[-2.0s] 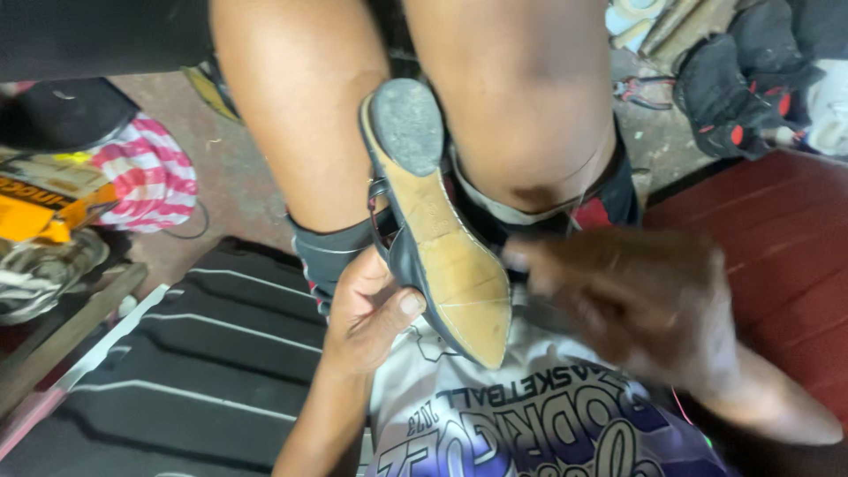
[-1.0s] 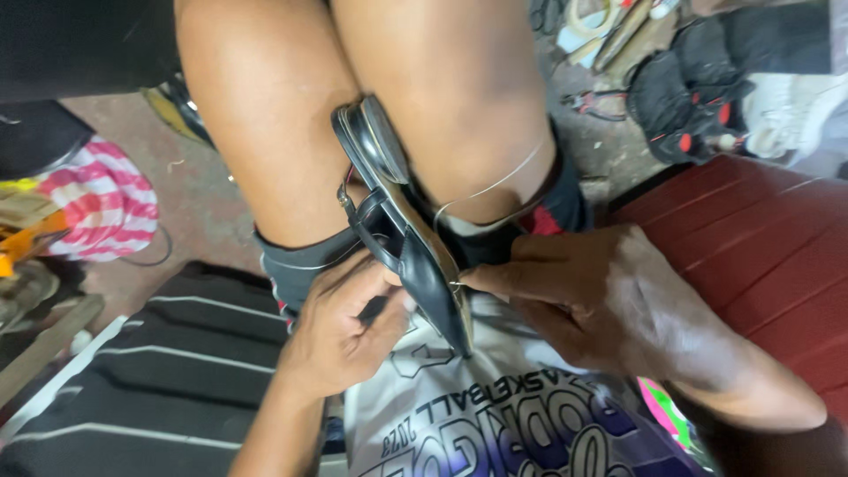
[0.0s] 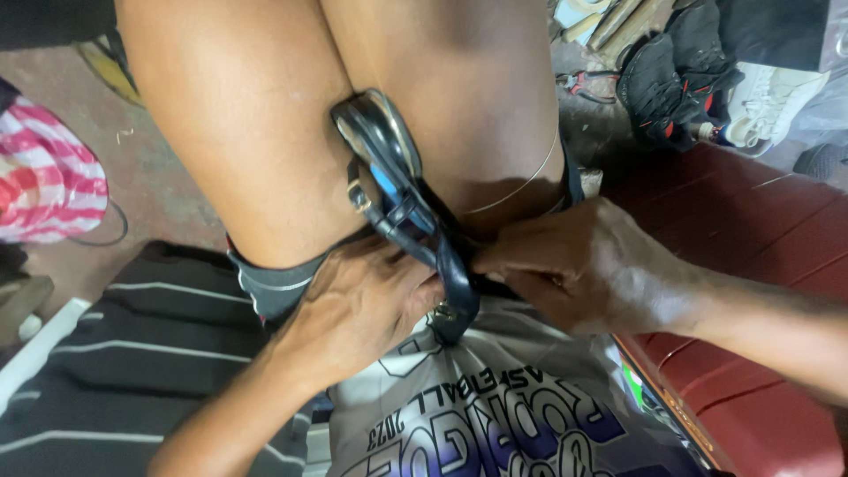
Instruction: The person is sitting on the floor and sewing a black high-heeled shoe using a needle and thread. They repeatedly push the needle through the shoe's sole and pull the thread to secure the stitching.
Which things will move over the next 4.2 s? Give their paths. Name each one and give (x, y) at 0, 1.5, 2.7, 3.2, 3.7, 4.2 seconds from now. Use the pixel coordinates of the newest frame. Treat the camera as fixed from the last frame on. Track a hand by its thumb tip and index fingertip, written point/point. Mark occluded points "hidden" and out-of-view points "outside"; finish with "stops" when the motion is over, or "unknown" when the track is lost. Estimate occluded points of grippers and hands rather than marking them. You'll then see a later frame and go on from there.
black slingback shoe with tan sole: (411, 219) (442, 231) (418, 224) (406, 232) (395, 218) (397, 234)
stitching awl needle with red handle: hidden (520, 273) hidden (476, 266) (521, 234) hidden
white sewing thread: (510, 193) (523, 200) (512, 185) (497, 183) (494, 185) (494, 196)
left hand: (434, 294)/(437, 266) (444, 297)/(430, 286) (426, 288)/(426, 272) (451, 299)/(438, 288) (479, 325)/(447, 280) (440, 325)/(436, 322)
right hand: (510, 265)/(480, 270) (524, 272)/(516, 263) (489, 285)/(493, 274) (491, 269)/(543, 251) (506, 298)/(548, 264) (459, 299)/(463, 279)

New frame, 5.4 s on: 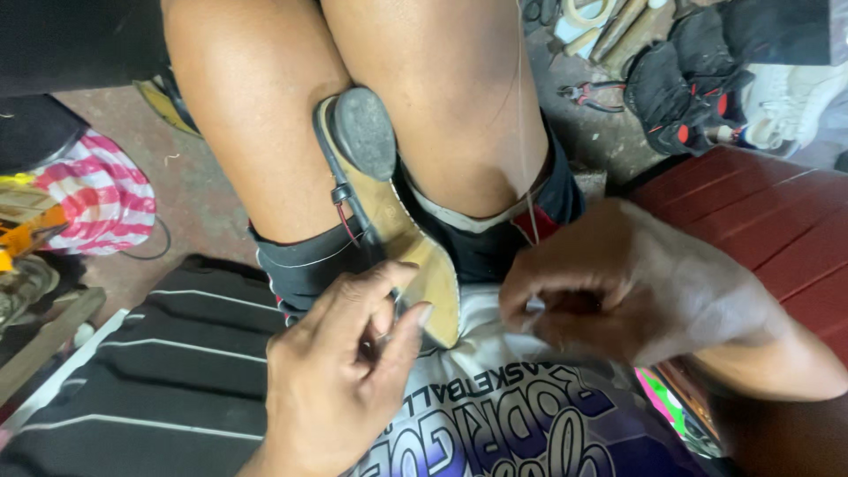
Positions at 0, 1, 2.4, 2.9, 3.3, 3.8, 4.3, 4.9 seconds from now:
white sewing thread: (527, 199) (491, 211) (333, 287) (426, 269) (439, 275) (427, 276) (446, 269) (401, 188)
left hand: (416, 312)/(396, 270) (445, 330)/(410, 216) (257, 272)/(248, 320) (407, 279)/(387, 285) (422, 293)/(409, 293) (406, 297)/(352, 323) (404, 305)/(402, 278) (424, 300)/(411, 291)
right hand: (520, 318)/(520, 328) (647, 48)/(676, 32) (421, 312)/(414, 238) (433, 332)/(422, 211) (458, 295)/(433, 245) (447, 278)/(452, 262) (471, 292)/(472, 279) (482, 246)/(482, 280)

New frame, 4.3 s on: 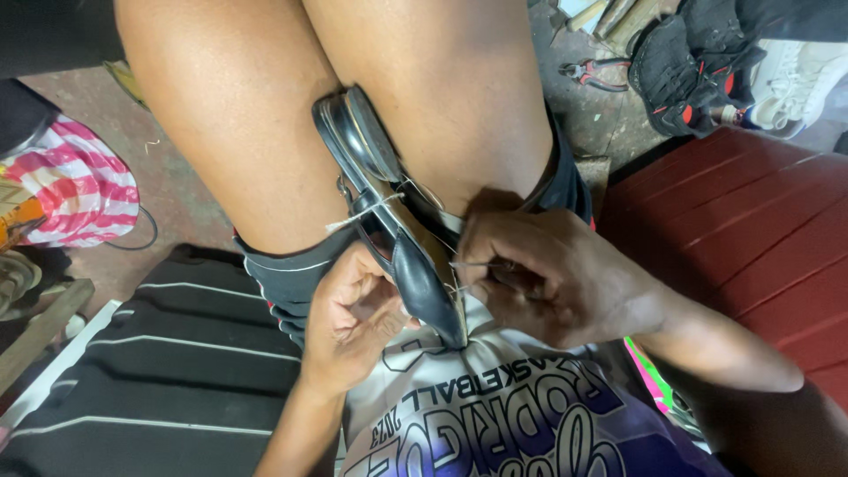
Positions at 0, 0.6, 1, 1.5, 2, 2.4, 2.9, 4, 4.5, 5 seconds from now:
black slingback shoe with tan sole: (395, 225) (395, 218) (398, 223) (380, 219) (378, 234) (383, 233) (409, 231) (410, 221) stops
stitching awl needle with red handle: hidden hidden (481, 213) (450, 260) (423, 303) (421, 302) (447, 277) hidden hidden hidden
white sewing thread: (453, 265) (411, 184) (405, 189) (499, 221) (491, 173) stops
left hand: (408, 301)/(406, 273) (429, 295)/(416, 286) (422, 302)/(419, 289) (384, 299)/(392, 266) (387, 317)/(390, 285) (391, 313)/(391, 285) (420, 287)/(409, 273) (422, 282)/(429, 245) (419, 276)/(432, 236) (418, 273)/(426, 235)
right hand: (479, 289)/(481, 277) (499, 250)/(495, 283) (458, 244)/(481, 275) (754, 85)/(682, 120) (486, 317)/(437, 297) (483, 319)/(431, 289) (504, 300)/(459, 267) (510, 269)/(440, 248) (477, 268)/(452, 251) (459, 259)/(433, 233)

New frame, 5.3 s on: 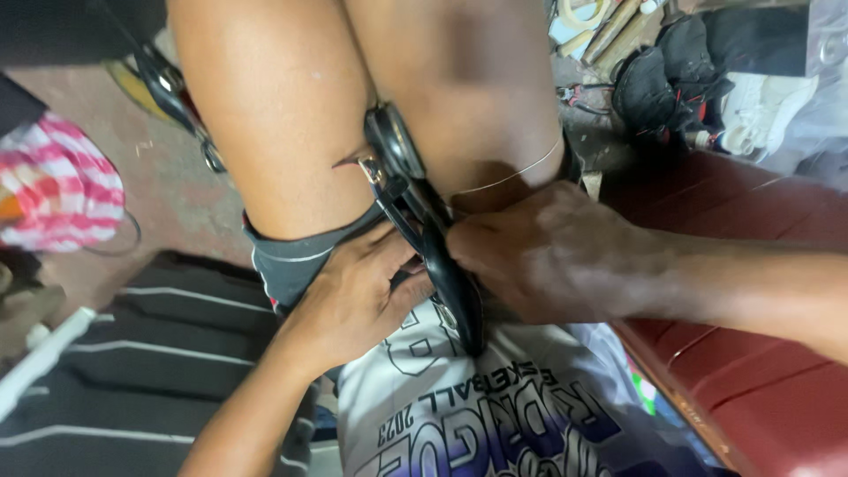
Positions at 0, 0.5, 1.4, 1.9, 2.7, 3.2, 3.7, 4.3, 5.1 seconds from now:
black slingback shoe with tan sole: (424, 228) (439, 229) (423, 235) (428, 232) (418, 233) (418, 208) (418, 226) (399, 198) (416, 240)
stitching awl needle with red handle: hidden (490, 257) hidden hidden (520, 233) (499, 260) hidden hidden hidden
white sewing thread: (510, 175) (345, 265) (515, 179) (519, 177) (460, 258) (491, 263) (458, 272) (494, 210) (478, 256)
left hand: (430, 285)/(434, 250) (254, 268)/(227, 251) (415, 273)/(417, 263) (419, 275)/(420, 265) (465, 290)/(387, 241) (481, 268)/(479, 254) (412, 298)/(415, 256) (479, 315)/(445, 183) (374, 276)/(376, 257)
right hand: (468, 260)/(484, 259) (504, 259)/(498, 250) (495, 275)/(469, 259) (493, 274)/(490, 255) (530, 232)/(570, 227) (517, 276)/(536, 252) (497, 307)/(501, 298) (576, 143)/(590, 131) (497, 303)/(472, 217)

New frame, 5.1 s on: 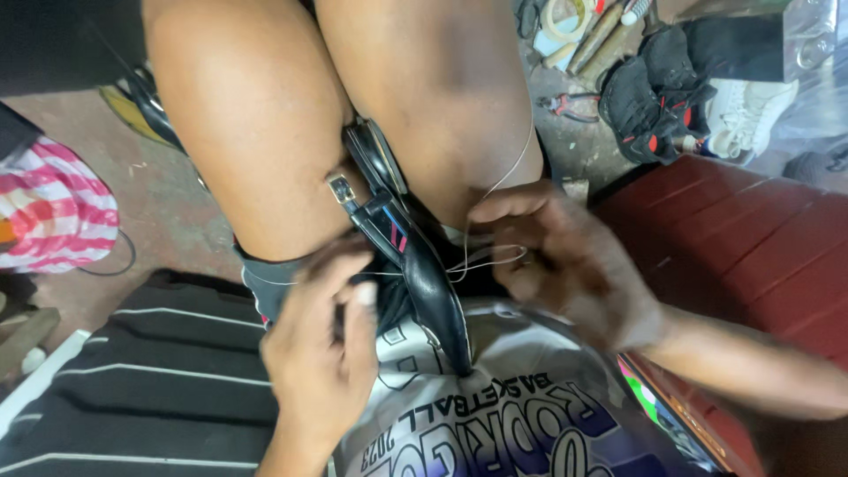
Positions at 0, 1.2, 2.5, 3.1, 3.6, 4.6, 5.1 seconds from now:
black slingback shoe with tan sole: (404, 245) (404, 234) (409, 242) (390, 237) (393, 240) (409, 231) (412, 226)
white sewing thread: (466, 258) (500, 196) (509, 164) (497, 155) stops
left hand: (364, 283)/(365, 263) (392, 282)/(376, 312) (424, 276)/(413, 269) (387, 313)/(390, 282) (398, 309)/(391, 284) (419, 292)/(419, 260) (414, 286)/(417, 261)
right hand: (487, 305)/(459, 220) (432, 327)/(446, 226) (511, 224)/(471, 259) (486, 315)/(442, 287) (486, 307)/(444, 284) (513, 274)/(451, 251) (479, 266)/(453, 245)

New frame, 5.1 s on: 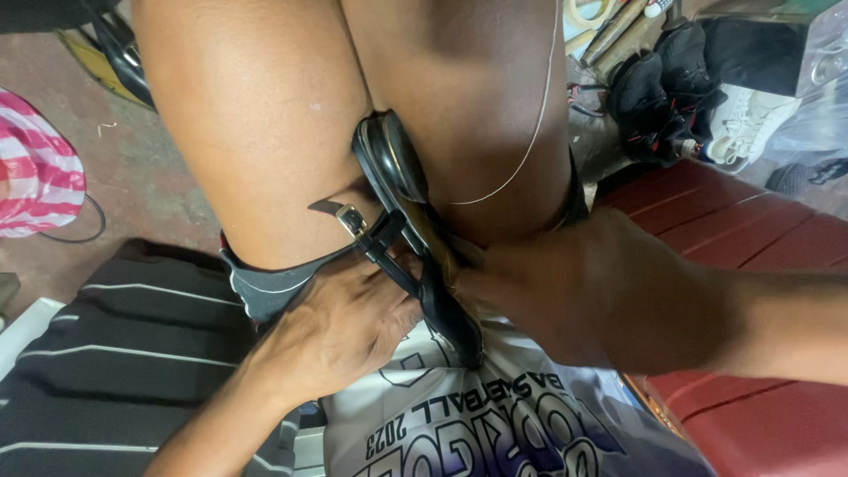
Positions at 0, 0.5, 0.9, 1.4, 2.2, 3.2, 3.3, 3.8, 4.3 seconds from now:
black slingback shoe with tan sole: (417, 241) (414, 241) (415, 236) (415, 240) (429, 250) (423, 242) (441, 234) (498, 177) (510, 168)
white sewing thread: (514, 172) (514, 172) (514, 172) (514, 172) (510, 152) hidden hidden hidden hidden
left hand: (418, 305)/(421, 279) (415, 304)/(423, 265) (415, 303)/(419, 269) (412, 301)/(424, 266) (392, 311)/(394, 296) (388, 272)/(402, 265) (416, 267)/(422, 247) (488, 218)/(495, 217) (501, 217)/(502, 211)
right hand: (492, 296)/(464, 270) (490, 296)/(475, 291) (488, 296)/(486, 289) (468, 287)/(472, 282) (487, 286)/(485, 280) (486, 251)/(464, 228) (477, 240)/(457, 219) (473, 214)/(458, 199) (456, 218)/(444, 206)

